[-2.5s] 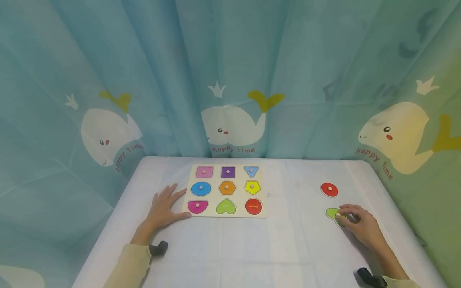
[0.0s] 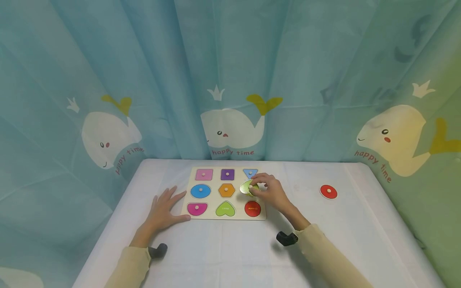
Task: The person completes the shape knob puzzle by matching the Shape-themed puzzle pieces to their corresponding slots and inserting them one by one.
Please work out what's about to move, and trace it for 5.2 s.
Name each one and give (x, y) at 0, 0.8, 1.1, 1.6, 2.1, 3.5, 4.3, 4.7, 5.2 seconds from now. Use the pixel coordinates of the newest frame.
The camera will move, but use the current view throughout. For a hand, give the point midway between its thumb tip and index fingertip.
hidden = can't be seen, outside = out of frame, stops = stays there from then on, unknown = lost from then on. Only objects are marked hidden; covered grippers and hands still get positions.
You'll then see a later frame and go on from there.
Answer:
green heart puzzle piece: (250, 188) (228, 204) (225, 207) stops
right hand: (250, 189) (229, 204) (225, 208) (225, 209) (225, 210) (255, 192) (308, 184) (324, 185) (328, 187)

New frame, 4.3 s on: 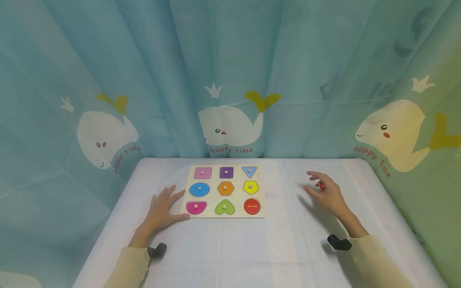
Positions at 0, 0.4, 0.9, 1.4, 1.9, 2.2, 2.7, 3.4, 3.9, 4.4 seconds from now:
red circle puzzle piece: (325, 187) (325, 187) (327, 188) (327, 188) (327, 188) (327, 188) (327, 188) (327, 188) (315, 184) (298, 183)
right hand: (307, 181) (324, 182) (327, 184) (329, 188) (331, 189) (330, 188) (331, 189) (330, 188) (318, 183) (301, 184)

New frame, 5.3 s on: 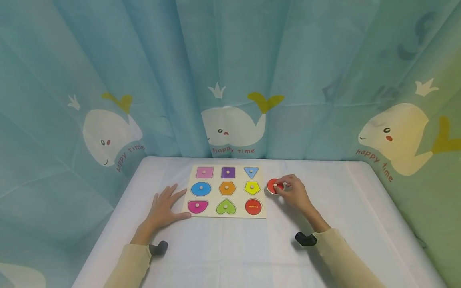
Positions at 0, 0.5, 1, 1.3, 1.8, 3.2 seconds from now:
red circle puzzle piece: (274, 186) (261, 195) (255, 204) stops
right hand: (276, 187) (262, 196) (254, 205) stops

